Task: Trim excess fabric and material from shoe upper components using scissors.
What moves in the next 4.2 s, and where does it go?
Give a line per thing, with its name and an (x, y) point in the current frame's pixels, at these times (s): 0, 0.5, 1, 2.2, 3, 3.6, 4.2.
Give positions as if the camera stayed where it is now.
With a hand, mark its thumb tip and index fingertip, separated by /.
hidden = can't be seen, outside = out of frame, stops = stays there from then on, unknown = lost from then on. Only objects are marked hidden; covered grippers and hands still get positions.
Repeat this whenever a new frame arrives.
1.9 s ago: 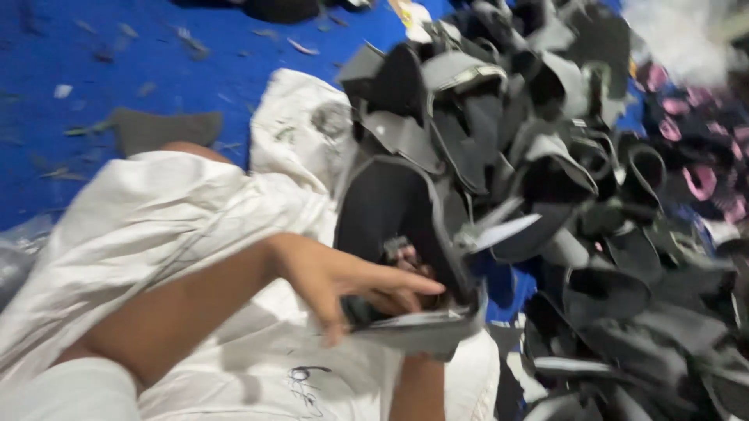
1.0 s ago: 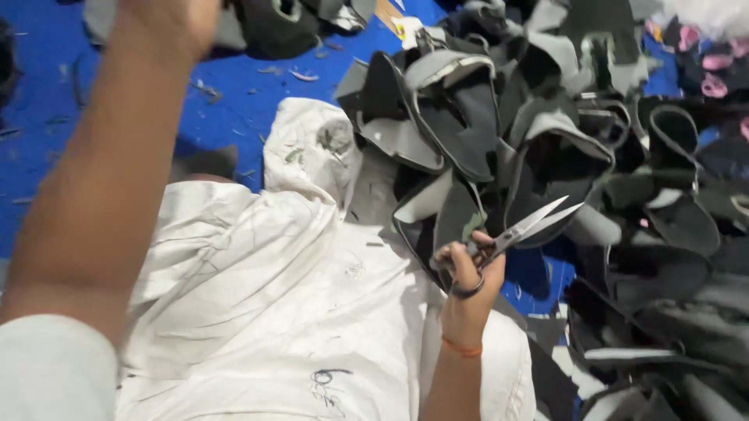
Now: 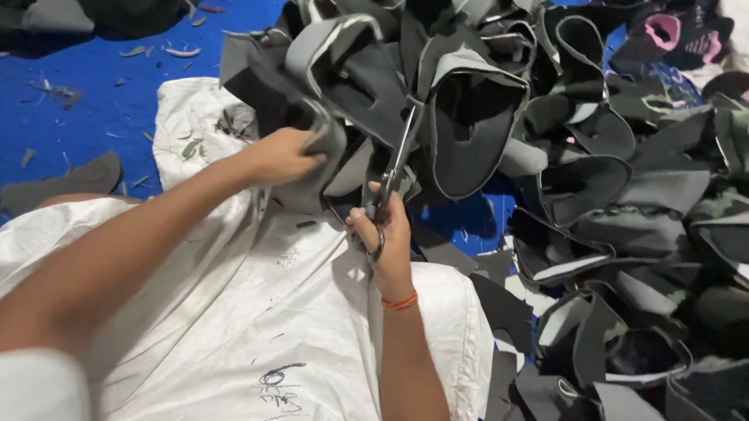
large metal scissors: (386, 187) (230, 272) (238, 249) (404, 209) (388, 191) (307, 309) (322, 300)
black and grey shoe upper: (281, 105) (108, 206) (130, 224) (311, 197) (294, 201) (286, 197) (302, 204)
left hand: (308, 158)/(308, 144) (106, 231)/(122, 210) (113, 280)/(128, 252) (216, 207)/(218, 185) (284, 248)/(284, 246) (275, 240)/(269, 239) (195, 180)/(194, 179)
right hand: (358, 210)/(371, 187) (255, 307)/(227, 273) (269, 280)/(225, 263) (369, 241)/(368, 187) (341, 223)/(365, 189) (341, 324)/(290, 335) (314, 322)/(306, 326)

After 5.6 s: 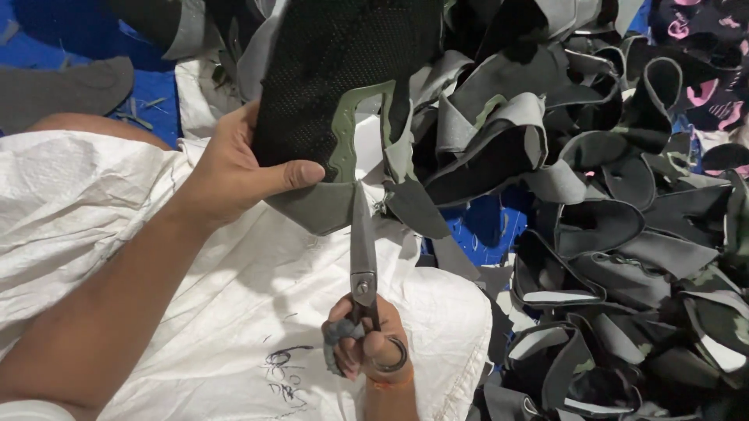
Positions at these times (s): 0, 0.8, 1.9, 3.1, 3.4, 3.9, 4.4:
large metal scissors: (364, 284) (418, 274) (418, 236) (381, 284) (386, 276) (387, 279) (451, 269)
black and grey shoe upper: (339, 105) (337, 85) (332, 236) (346, 220) (343, 217) (338, 219) (381, 222)
left hand: (319, 174)/(319, 114) (319, 173)/(327, 118) (325, 228)/(359, 241) (318, 176)/(387, 164) (315, 179)/(376, 169) (315, 185)/(370, 174) (318, 266)/(336, 234)
right hand: (395, 337)/(335, 314) (372, 300)/(369, 274) (385, 252)/(418, 218) (436, 327)/(350, 320) (411, 328)/(358, 313) (429, 328)/(359, 313) (413, 288)/(421, 245)

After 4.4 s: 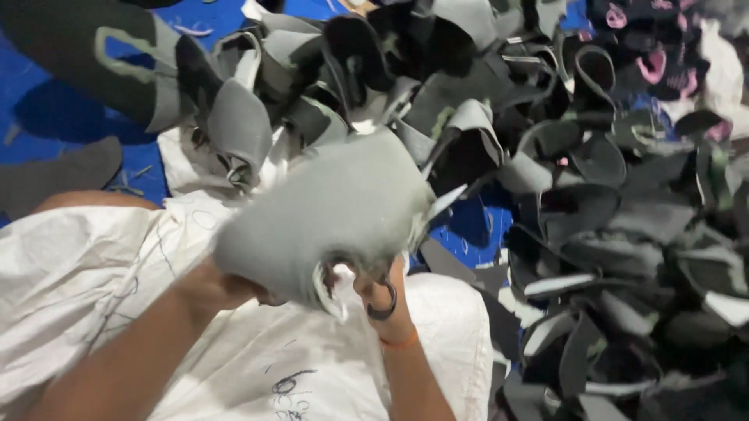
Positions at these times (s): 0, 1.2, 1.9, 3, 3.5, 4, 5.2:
large metal scissors: (404, 243) (415, 206) (406, 208) (337, 306) (329, 306) (341, 296) (367, 288)
black and grey shoe upper: (232, 123) (232, 123) (303, 169) (240, 171) stops
black and grey shoe upper: (111, 61) (13, 23) (98, 139) (325, 232) (323, 234) (324, 229) (312, 229)
left hand: (274, 275)/(286, 239) (99, 9)/outside (289, 175)/(272, 150) (321, 227)/(316, 228) (321, 227)/(317, 224) (314, 223)/(308, 222) (300, 248)/(318, 234)
right hand: (370, 271)/(372, 229) (368, 231)/(391, 203) (368, 236)/(385, 202) (370, 333)/(314, 332) (352, 341)/(309, 328) (366, 331)/(323, 318) (366, 325)/(338, 297)

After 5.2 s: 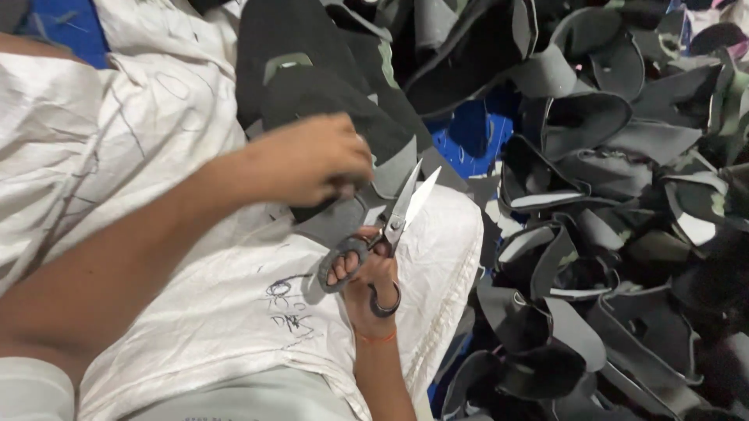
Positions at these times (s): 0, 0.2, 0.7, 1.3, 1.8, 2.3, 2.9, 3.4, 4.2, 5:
large metal scissors: (393, 228) (404, 236) (384, 235) (383, 249) (486, 254) (449, 178) (443, 186) (467, 179) (484, 188) (474, 189)
black and grey shoe upper: (339, 158) (341, 152) (339, 169) (338, 183) (424, 124) (365, 182) (359, 179) (350, 157) (357, 167) (375, 121)
left hand: (333, 172)/(355, 161) (347, 215)/(359, 195) (357, 198)/(355, 194) (347, 132)/(337, 99) (351, 235)/(386, 183) (339, 204)/(371, 181) (321, 212)/(356, 175) (317, 179)/(318, 162) (279, 121)/(276, 114) (276, 71)/(275, 86)
right hand: (387, 264)/(359, 232) (385, 270)/(372, 236) (348, 259)/(359, 229) (354, 284)/(358, 241) (422, 274)/(447, 228) (407, 212)/(429, 167) (418, 212)/(415, 160) (403, 204)/(434, 156) (428, 201)/(458, 161) (406, 188)/(454, 161)

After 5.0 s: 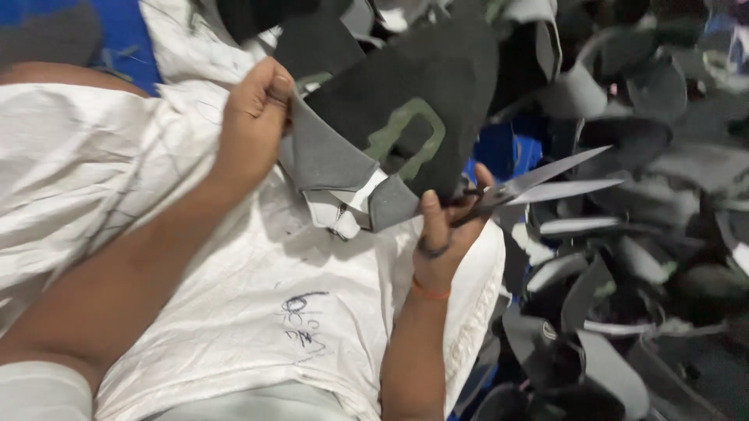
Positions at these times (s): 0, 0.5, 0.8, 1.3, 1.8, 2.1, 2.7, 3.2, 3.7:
large metal scissors: (497, 196) (362, 243) (325, 288) (287, 271) (335, 262) (385, 258) (395, 288) (424, 268) (525, 273)
black and grey shoe upper: (392, 134) (293, 117) (226, 59) (247, 29) (320, 46) (376, 87) (417, 122) (428, 129) (455, 175)
left hand: (295, 94)/(294, 108) (190, 54)/(202, 67) (186, 106)/(193, 107) (235, 119)/(224, 117) (332, 116)/(329, 117) (401, 145)/(413, 143) (431, 159)/(426, 173) (424, 188)/(429, 193) (453, 249)/(464, 248)
right hand: (427, 198)/(475, 169) (336, 289)/(349, 227) (338, 362)/(286, 281) (282, 347)/(263, 269) (332, 320)/(312, 252) (383, 312)/(360, 255) (399, 342)/(365, 287) (420, 316)/(394, 276) (464, 270)/(498, 247)

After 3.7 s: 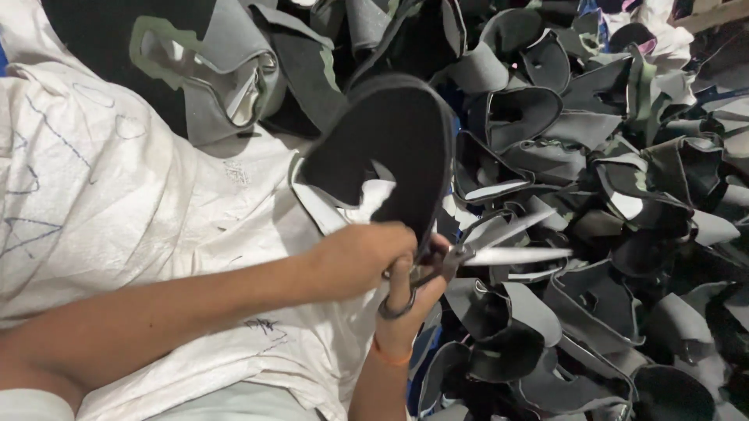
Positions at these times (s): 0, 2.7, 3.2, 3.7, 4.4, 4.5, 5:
large metal scissors: (454, 257) hidden (444, 234) (458, 260) (339, 302) (344, 296) (344, 294)
black and grey shoe upper: (181, 58) (318, 265) (341, 239) (342, 236) (338, 220) stops
left hand: (386, 244)/(396, 241) (338, 251)/(350, 213) (343, 267)/(337, 258) (333, 241)/(340, 238) (335, 215)/(327, 220) (334, 216)/(326, 222) (332, 221)/(328, 183)

